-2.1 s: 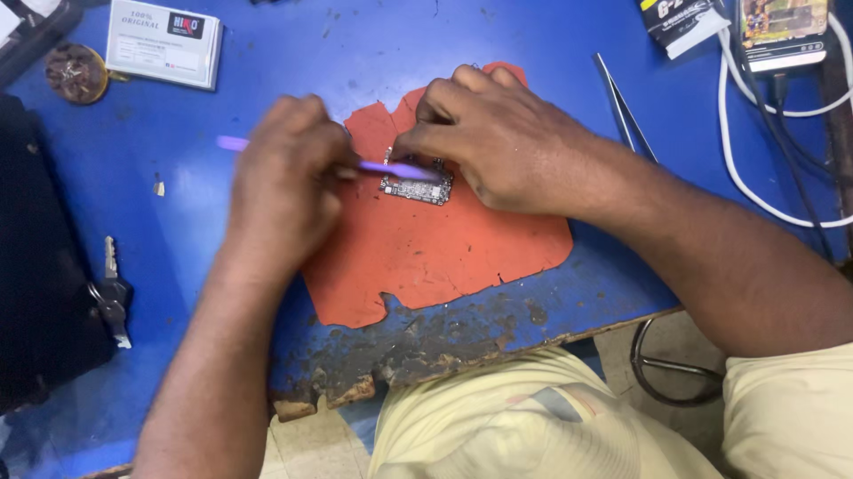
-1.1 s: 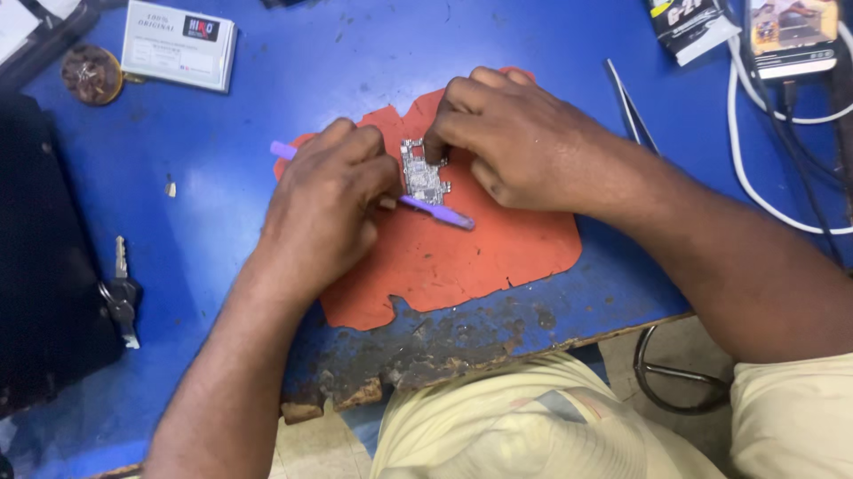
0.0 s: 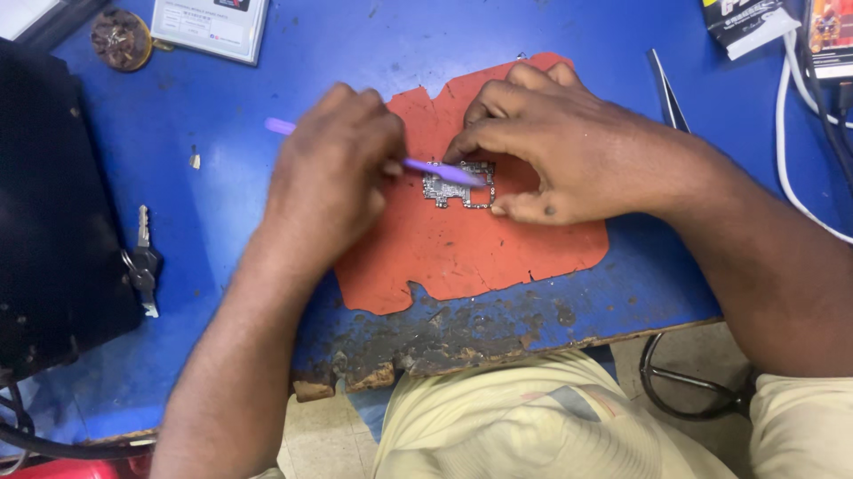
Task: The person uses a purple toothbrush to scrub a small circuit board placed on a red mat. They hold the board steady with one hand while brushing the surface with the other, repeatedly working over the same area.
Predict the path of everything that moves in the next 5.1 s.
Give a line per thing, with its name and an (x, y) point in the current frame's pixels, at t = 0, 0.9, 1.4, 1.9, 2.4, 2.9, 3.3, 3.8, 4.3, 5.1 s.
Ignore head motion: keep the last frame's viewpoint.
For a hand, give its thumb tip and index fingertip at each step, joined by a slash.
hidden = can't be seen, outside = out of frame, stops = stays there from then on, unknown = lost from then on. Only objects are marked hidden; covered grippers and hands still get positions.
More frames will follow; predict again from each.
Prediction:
purple toothbrush: (403, 162) (385, 159) (404, 169) (416, 176) (387, 155) (394, 167) (386, 160) (412, 172) (413, 173) (395, 169)
left hand: (384, 158)/(387, 157) (362, 157)/(363, 159) (384, 165)/(385, 164) (387, 175)/(392, 177) (367, 148)/(368, 149) (380, 165)/(379, 158) (364, 154)/(367, 157) (395, 171)/(400, 169) (396, 169)/(398, 171) (375, 166)/(379, 160)
right hand: (509, 213)/(460, 160) (512, 219)/(470, 161) (512, 215)/(479, 161) (503, 215)/(476, 160) (514, 209)/(483, 157) (506, 222)/(475, 164) (504, 225)/(480, 162) stops

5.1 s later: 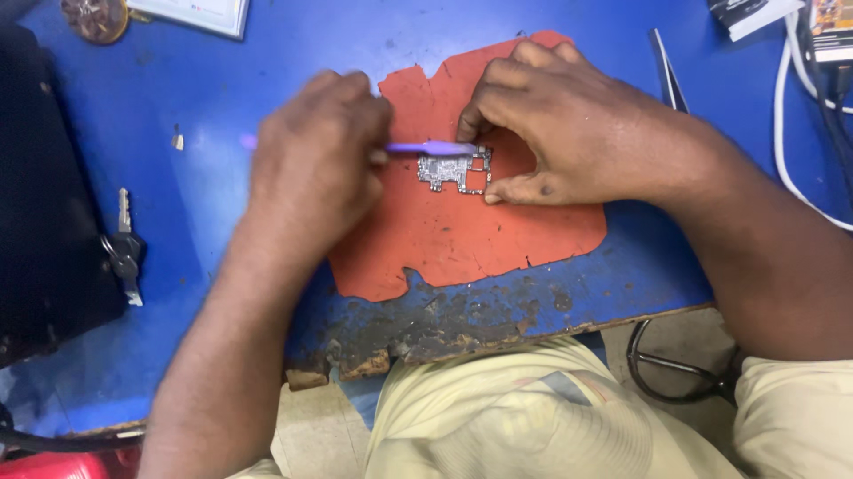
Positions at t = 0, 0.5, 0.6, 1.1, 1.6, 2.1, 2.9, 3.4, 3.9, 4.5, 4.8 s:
purple toothbrush: (388, 148) (396, 154) (402, 158) (385, 148) (362, 143) (387, 157) (379, 154) (386, 156) (399, 150) (382, 139) (382, 145)
left hand: (366, 144)/(371, 138) (373, 154)/(376, 151) (377, 158)/(381, 158) (364, 147)/(365, 146) (341, 132)/(343, 134) (365, 152)/(372, 148) (362, 148)/(364, 143) (367, 148)/(372, 143) (379, 150)/(381, 144) (363, 140)/(362, 136) (362, 143)/(367, 137)

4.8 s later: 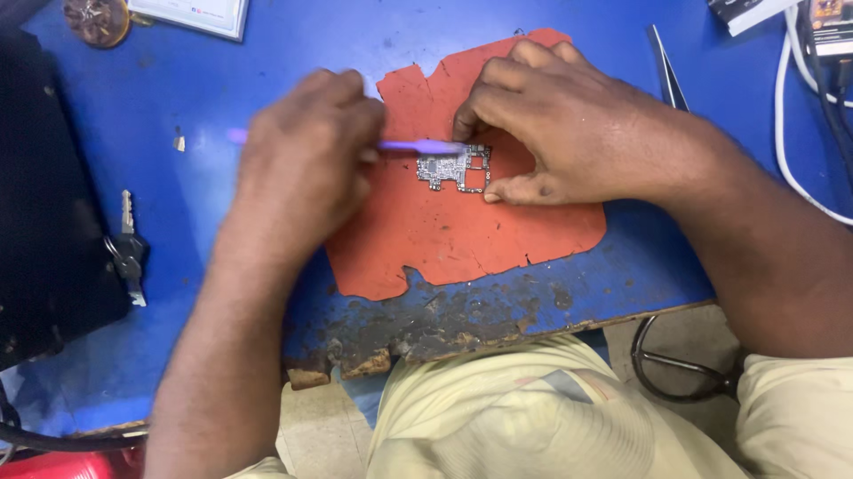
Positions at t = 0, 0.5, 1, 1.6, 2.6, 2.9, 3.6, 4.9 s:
purple toothbrush: (380, 145) (387, 144) (389, 156) (373, 158) (399, 174) (397, 173) (376, 155) (410, 163)
left hand: (360, 143)/(365, 137) (368, 141)/(374, 135) (373, 151)/(379, 146) (357, 154)/(360, 147) (376, 167)/(380, 163) (378, 169)/(384, 167) (358, 152)/(366, 143) (380, 165)/(390, 163)

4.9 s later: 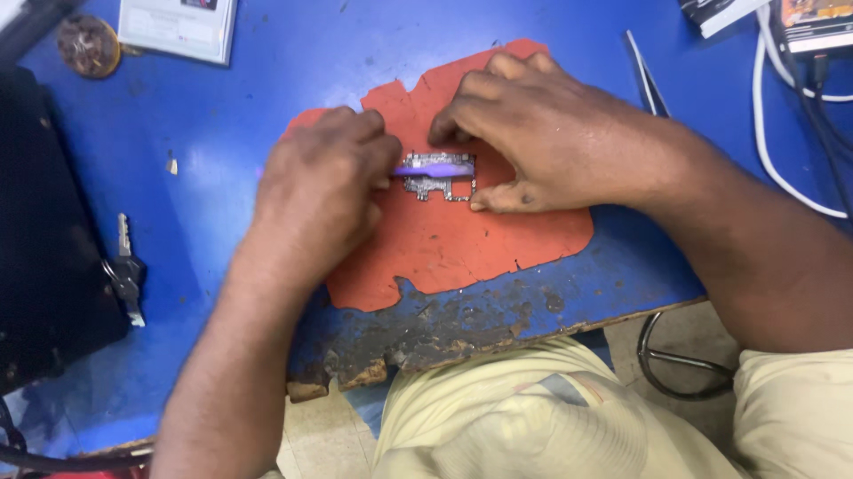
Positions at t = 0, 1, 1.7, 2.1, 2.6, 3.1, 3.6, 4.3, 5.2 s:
purple toothbrush: (396, 172) (390, 162) (395, 160) (369, 157) (354, 147) (385, 155) (384, 157) (419, 214) (481, 110)
small circuit board: (439, 180) (436, 179) (438, 178) (438, 178) (441, 174) (439, 176) (438, 179) (454, 169) (428, 158)
left hand: (366, 175)/(376, 173) (368, 167)/(370, 166) (366, 168)/(375, 166) (348, 153)/(354, 151) (332, 139)/(338, 140) (364, 155)/(370, 156) (359, 157)/(365, 159) (428, 205)/(419, 196) (432, 192)/(402, 136)
right hand: (486, 202)/(446, 141) (486, 203)/(440, 134) (485, 207)/(439, 132) (486, 206)/(438, 133) (490, 204)/(442, 133) (490, 205)/(437, 130) (488, 204)/(441, 132) (456, 196)/(436, 143) (509, 110)/(508, 87)

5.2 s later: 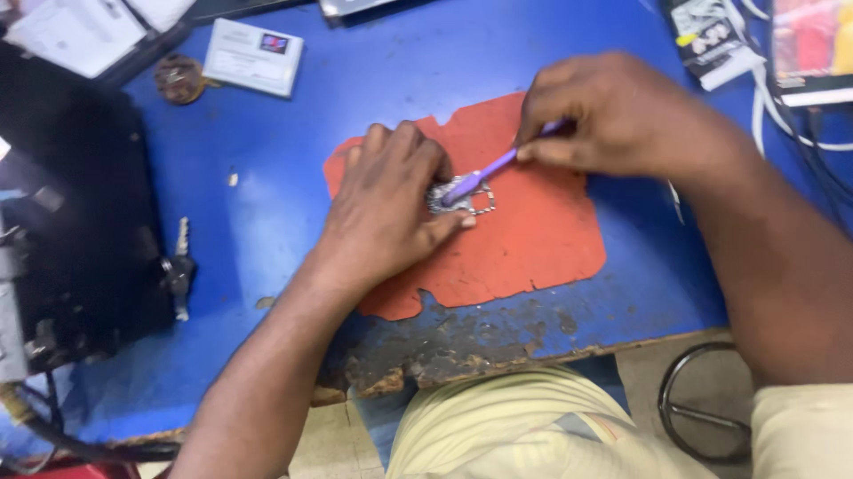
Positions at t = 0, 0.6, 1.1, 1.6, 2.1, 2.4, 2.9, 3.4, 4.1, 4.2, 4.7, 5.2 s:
purple toothbrush: (507, 158) (525, 153) (490, 178) (513, 164) (485, 178) (490, 173) (503, 178) (493, 176) (485, 194) (507, 185) (490, 185) (509, 170)
right hand: (531, 159)/(530, 141) (546, 159)/(545, 144) (514, 189)/(511, 170) (535, 172)/(529, 153) (506, 192)/(501, 170) (505, 186)/(505, 166) (524, 191)/(522, 167) (512, 187)/(509, 165) (509, 213)/(504, 190) (532, 196)/(531, 178) (513, 199)/(504, 173) (534, 177)/(531, 161)

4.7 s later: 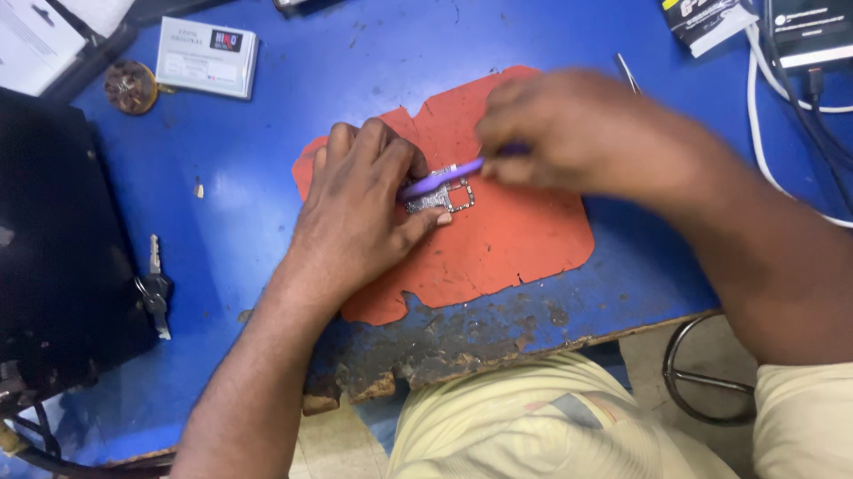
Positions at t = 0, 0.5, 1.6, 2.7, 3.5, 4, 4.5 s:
purple toothbrush: (473, 166) (493, 148) (474, 176) (518, 138) (479, 193) (508, 152) (488, 184)
small circuit board: (437, 194) (438, 192) (436, 189) (442, 195) (447, 202) (444, 209) (448, 209)
left hand: (440, 222)/(411, 175) (440, 222)/(412, 172) (437, 224)/(414, 174) (439, 225)/(420, 175) (443, 239)/(427, 183) stops
right hand: (499, 181)/(488, 152) (520, 154)/(517, 136) (507, 185)/(501, 161) (540, 139)/(532, 124) (514, 210)/(507, 186) (539, 157)/(533, 134) (525, 196)/(508, 175)

